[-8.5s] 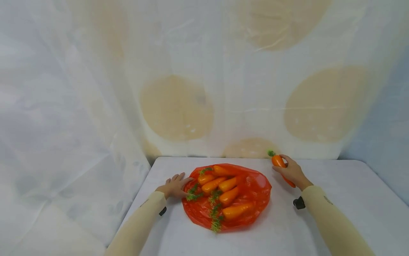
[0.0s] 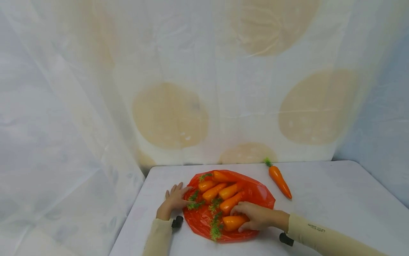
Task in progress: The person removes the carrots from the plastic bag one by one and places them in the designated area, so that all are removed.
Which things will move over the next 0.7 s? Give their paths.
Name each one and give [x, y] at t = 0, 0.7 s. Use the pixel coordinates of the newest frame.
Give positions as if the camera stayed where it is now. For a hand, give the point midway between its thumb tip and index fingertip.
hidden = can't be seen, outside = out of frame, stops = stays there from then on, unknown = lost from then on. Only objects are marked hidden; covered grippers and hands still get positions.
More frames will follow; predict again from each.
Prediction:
orange carrot with green leaves: [237, 223] [234, 209]
right hand: [235, 224] [231, 212]

